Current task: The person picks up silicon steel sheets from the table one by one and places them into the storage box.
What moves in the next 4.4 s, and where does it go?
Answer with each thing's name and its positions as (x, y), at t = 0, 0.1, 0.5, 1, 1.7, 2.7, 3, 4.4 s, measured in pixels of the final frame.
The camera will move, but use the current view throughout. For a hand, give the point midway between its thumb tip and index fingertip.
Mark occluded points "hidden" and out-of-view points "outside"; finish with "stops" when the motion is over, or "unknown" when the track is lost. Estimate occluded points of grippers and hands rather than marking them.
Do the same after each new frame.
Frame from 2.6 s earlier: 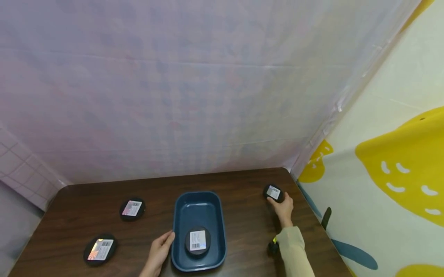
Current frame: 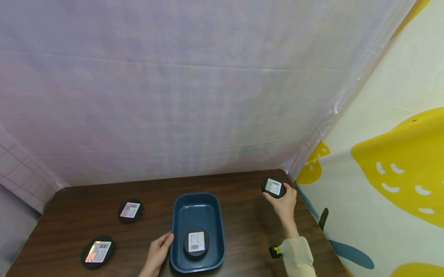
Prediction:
black round disc with barcode label: (273, 187) (273, 186) (272, 188) (273, 187) (260, 189) (213, 201) (203, 205) (195, 217)
right hand: (272, 189) (272, 189) (271, 189) (273, 188) (260, 190) (213, 202) (202, 205) (195, 217)

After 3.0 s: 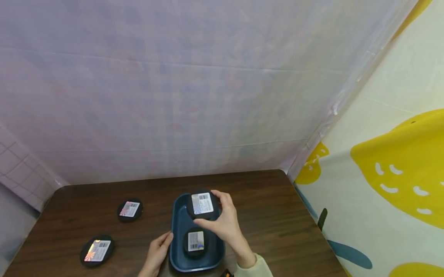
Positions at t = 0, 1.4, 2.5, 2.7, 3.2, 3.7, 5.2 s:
black round disc with barcode label: (203, 205) (195, 216) (196, 226) (195, 229) (195, 235) stops
right hand: (202, 204) (195, 216) (195, 226) (194, 229) (194, 235) (194, 237) (197, 232)

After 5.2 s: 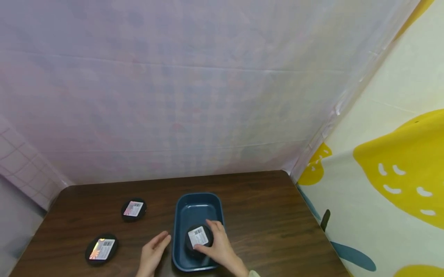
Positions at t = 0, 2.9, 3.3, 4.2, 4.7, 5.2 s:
black round disc with barcode label: hidden hidden hidden hidden (124, 227) (146, 205)
right hand: (199, 231) (222, 219) stops

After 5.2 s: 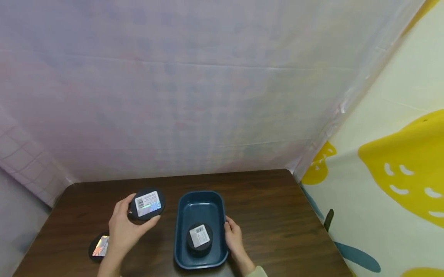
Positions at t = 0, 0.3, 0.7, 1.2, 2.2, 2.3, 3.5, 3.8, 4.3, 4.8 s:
black round disc with barcode label: (148, 204) (150, 202) (159, 198) (178, 194) (196, 192) (196, 193) (196, 200) (198, 201) (200, 204) (198, 207)
left hand: (146, 206) (149, 204) (158, 200) (176, 195) (194, 192) (194, 193) (194, 200) (196, 201) (198, 204) (197, 206)

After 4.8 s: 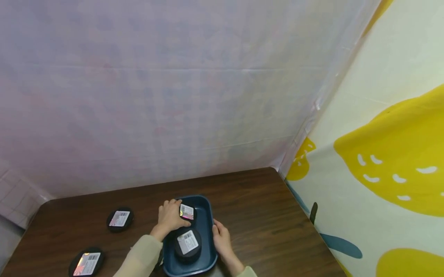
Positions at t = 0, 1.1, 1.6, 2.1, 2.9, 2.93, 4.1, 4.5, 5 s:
black round disc with barcode label: (186, 212) (186, 217) (187, 220) stops
left hand: (185, 211) (183, 216) (181, 221) (181, 222) (176, 209) (174, 208) (124, 234) (99, 249) (83, 265)

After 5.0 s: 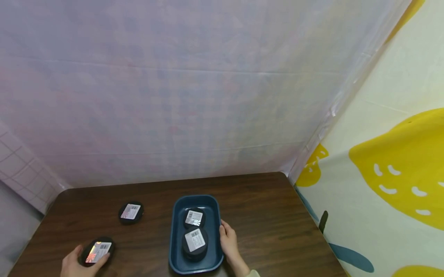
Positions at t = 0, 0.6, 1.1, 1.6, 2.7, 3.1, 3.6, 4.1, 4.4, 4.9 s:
black round disc with barcode label: (99, 252) (98, 252) (98, 252) (98, 251) (102, 213) (109, 201) (111, 192) (118, 190) (128, 188) (147, 187)
left hand: (94, 250) (95, 256) (96, 257) (96, 254) (99, 215) (106, 202) (108, 194) (115, 192) (125, 189) (145, 187)

